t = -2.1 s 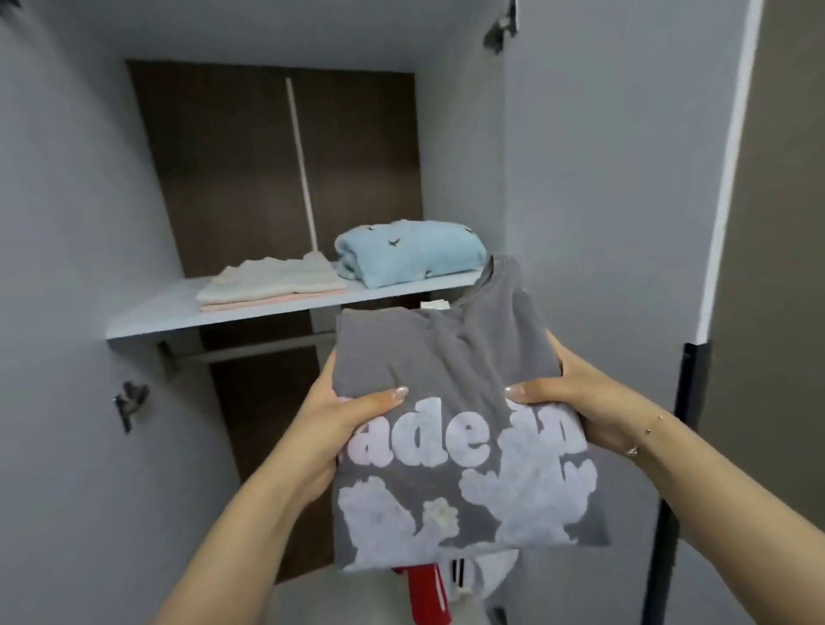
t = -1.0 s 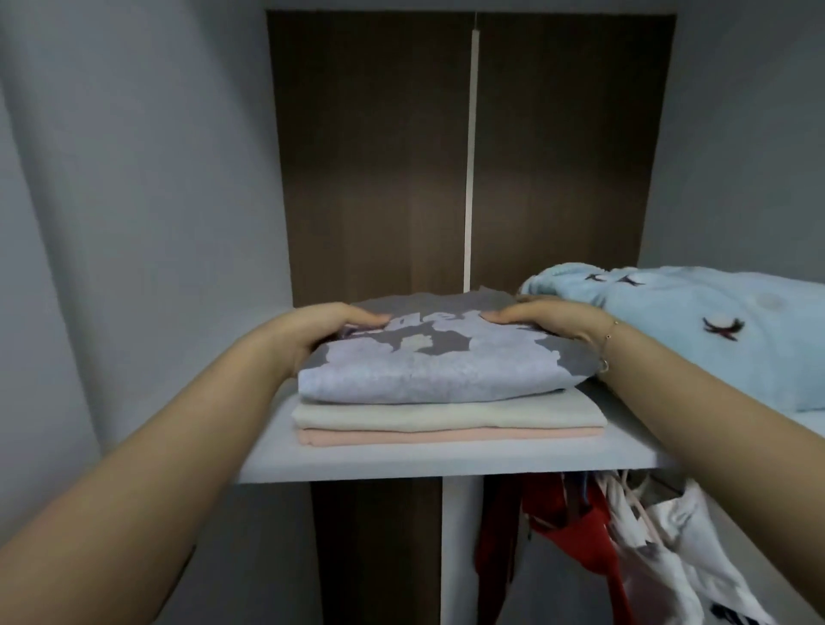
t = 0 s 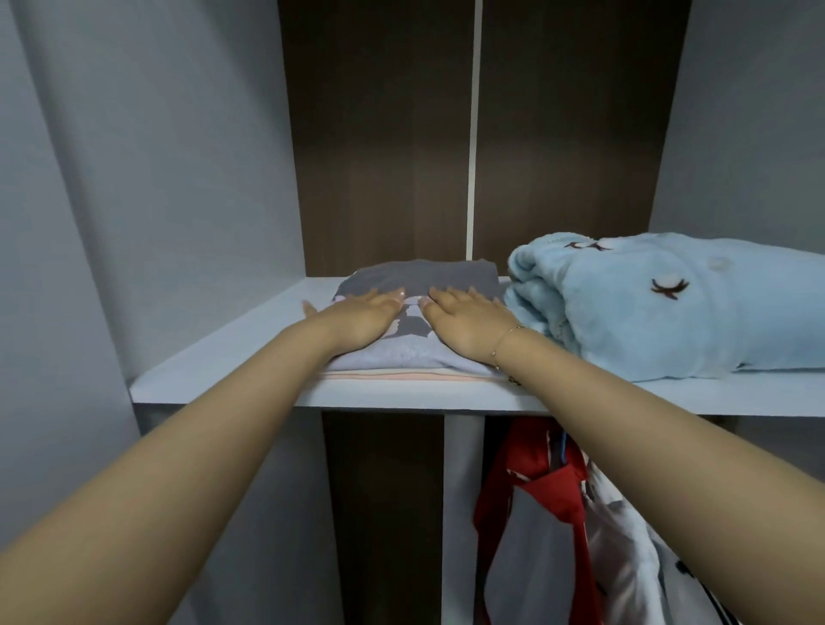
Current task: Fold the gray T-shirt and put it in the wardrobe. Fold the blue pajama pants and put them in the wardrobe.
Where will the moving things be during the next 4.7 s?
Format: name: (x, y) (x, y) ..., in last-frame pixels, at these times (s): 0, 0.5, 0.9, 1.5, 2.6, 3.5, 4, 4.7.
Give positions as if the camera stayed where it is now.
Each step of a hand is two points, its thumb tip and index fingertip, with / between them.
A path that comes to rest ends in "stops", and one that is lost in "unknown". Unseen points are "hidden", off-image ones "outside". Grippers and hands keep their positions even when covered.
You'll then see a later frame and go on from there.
left hand: (402, 296)/(402, 288) (411, 300)/(406, 261) outside/(541, 509) unknown
right hand: (424, 299)/(431, 287) (468, 315)/(468, 285) outside/(781, 526) unknown

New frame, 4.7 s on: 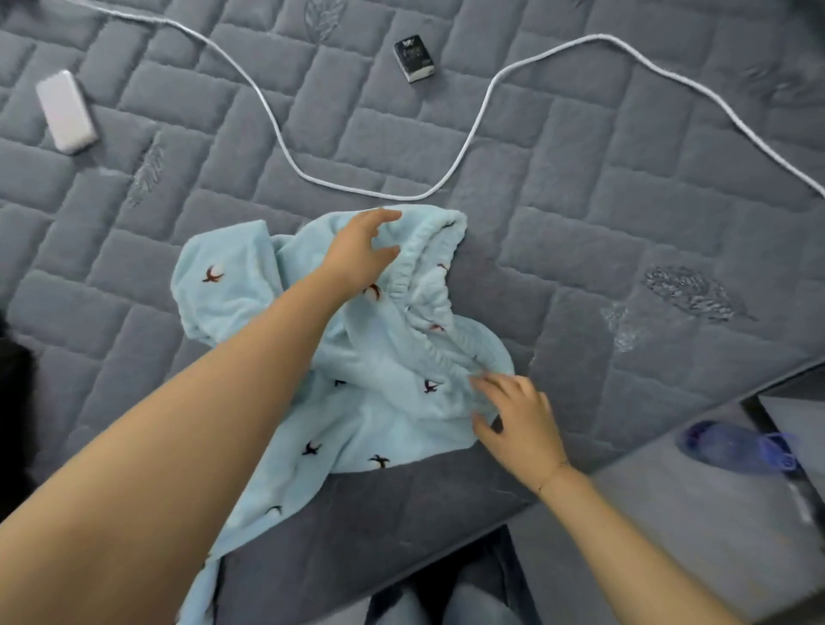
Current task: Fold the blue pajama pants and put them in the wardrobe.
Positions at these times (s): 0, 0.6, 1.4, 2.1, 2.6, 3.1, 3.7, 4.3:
light blue pajama pants: (355, 354) (370, 379) (669, 261) (669, 286) (655, 257) (610, 212) (483, 226) (468, 239)
left hand: (396, 248)/(394, 214) (428, 196)/(430, 197) (745, 52)/(729, 54) (595, 211)/(584, 192) (599, 243)/(572, 217) (364, 258)/(358, 281) (165, 255)/(158, 256) (204, 333)/(219, 346)
right hand: (471, 416)/(466, 378) (552, 389)/(565, 402) outside (714, 312)/(702, 283) (626, 275)/(631, 262) (506, 278)/(500, 274) (343, 273)/(346, 266) (378, 262)/(380, 269)

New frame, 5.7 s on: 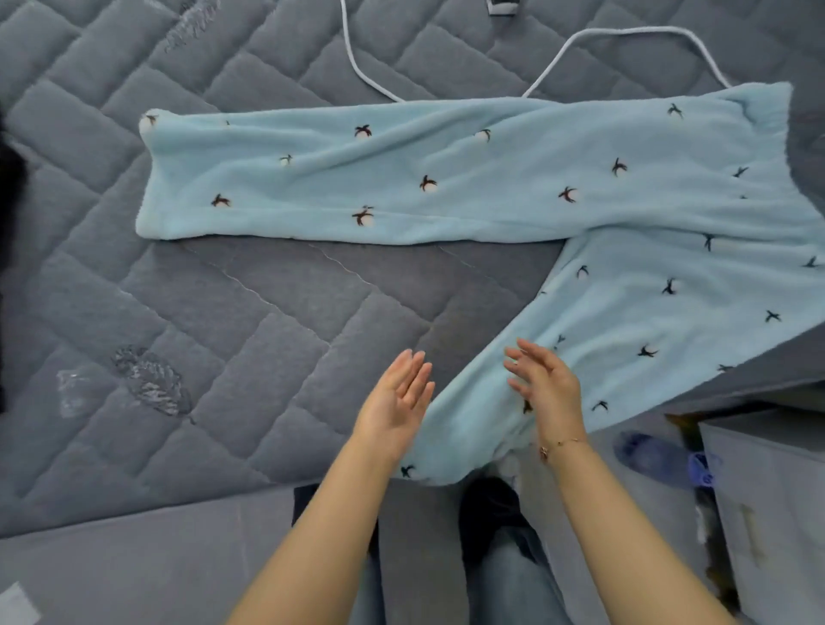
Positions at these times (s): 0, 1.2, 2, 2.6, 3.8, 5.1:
light blue pajama pants: (554, 225) (665, 267) (571, 185) (560, 197) (595, 170) (578, 164)
left hand: (412, 364)/(414, 354) (637, 453)/(596, 454) (542, 105)/(464, 140) (641, 93)/(624, 70) (642, 52)/(629, 61) (615, 219)/(561, 228)
right hand: (516, 361)/(515, 344) (746, 393)/(733, 394) (823, 121)/(822, 129) (746, 91)/(738, 73) (813, 77)/(795, 81) (792, 139)/(750, 150)

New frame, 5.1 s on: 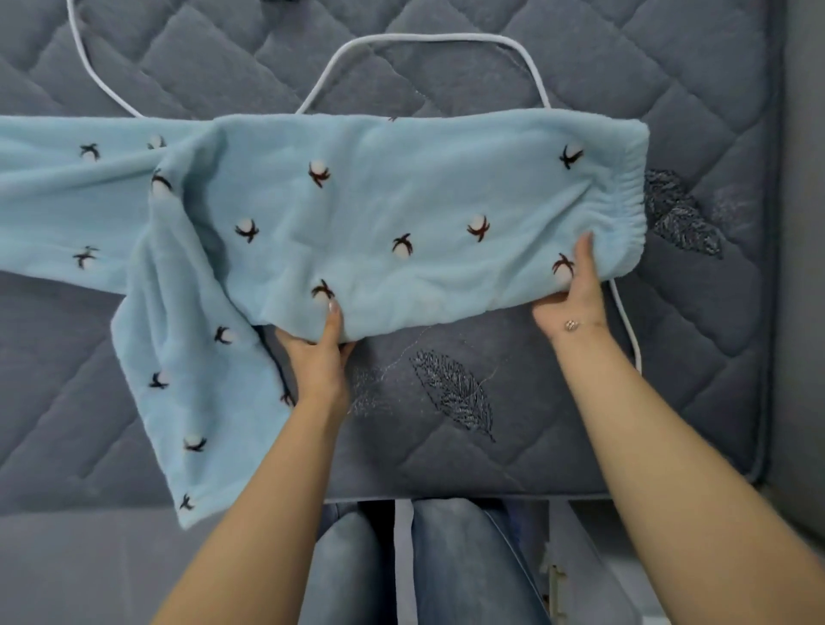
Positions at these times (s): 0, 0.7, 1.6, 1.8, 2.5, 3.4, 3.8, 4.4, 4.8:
light blue pajama pants: (297, 232) (311, 263) (230, 297) (130, 304) (37, 222) outside (22, 233) (285, 247) (281, 235)
left hand: (338, 303)/(295, 297) (374, 356)/(371, 356) (184, 486)/(197, 464) (15, 455)/(35, 439) outside outside outside (89, 227)/(69, 172) (159, 253)/(94, 150)
right hand: (582, 227)/(554, 224) (527, 320)/(558, 317) (202, 372)/(231, 365) (149, 332)/(153, 338) outside (12, 268)/(5, 247) (267, 358)/(294, 364) (363, 343)/(379, 342) (396, 254)/(363, 255)

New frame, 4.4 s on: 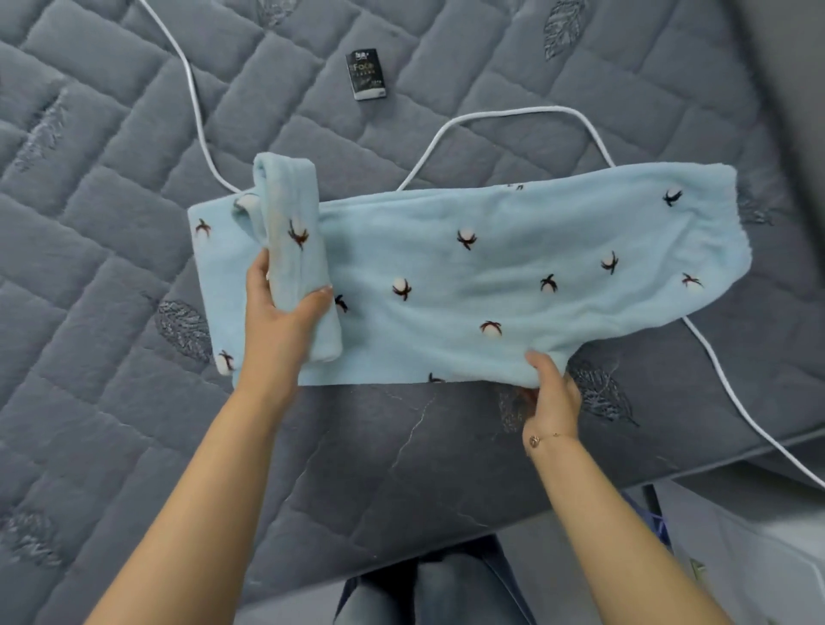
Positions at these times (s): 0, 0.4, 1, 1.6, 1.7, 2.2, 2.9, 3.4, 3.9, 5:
light blue pajama pants: (464, 277) (468, 266) (532, 259) (567, 250) (564, 251) (598, 231) (473, 267) (440, 262) (452, 257) (473, 311)
left hand: (330, 287)/(284, 250) (417, 289)/(358, 218) (563, 276)/(556, 251) (615, 265)/(600, 230) (614, 269)/(600, 231) (547, 208)/(548, 197) (463, 270)/(428, 252) (378, 266)/(331, 246) (388, 271)/(383, 293) (475, 426)/(485, 423)
right hand: (523, 353)/(533, 351) (547, 266)/(497, 279) (637, 249)/(586, 260) (723, 266)/(742, 249) (720, 267)/(747, 257) (738, 223)/(721, 205) (505, 276)/(480, 256) (448, 298)/(452, 231) (498, 177)/(487, 154) (572, 240)/(596, 249)

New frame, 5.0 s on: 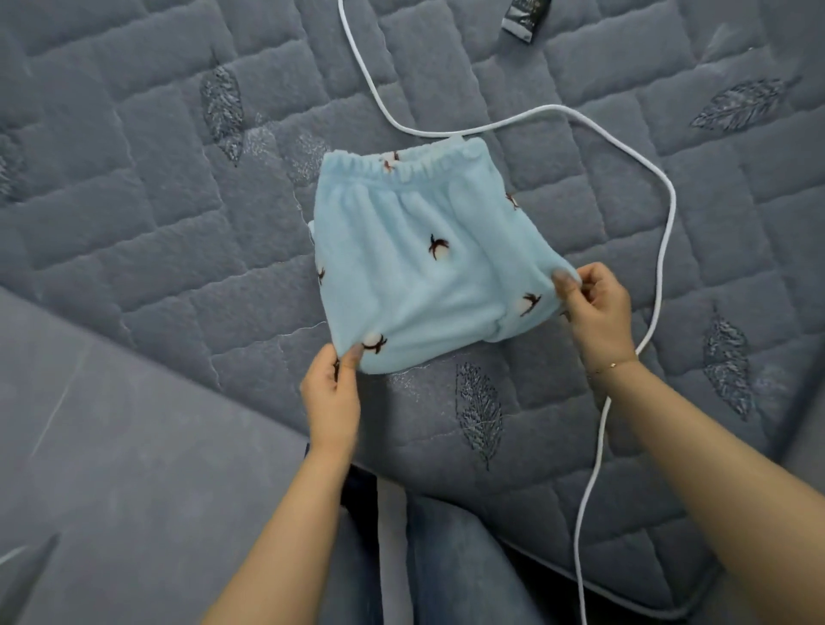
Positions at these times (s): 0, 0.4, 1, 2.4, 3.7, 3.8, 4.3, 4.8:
light blue pajama pants: (428, 258) (427, 265) (406, 256) hidden hidden hidden hidden hidden
left hand: (355, 344)/(365, 350) (357, 300)/(346, 292) (315, 224)/(332, 246) unknown
right hand: (556, 271)/(566, 292) (510, 234)/(510, 239) (448, 151)/(474, 186) unknown

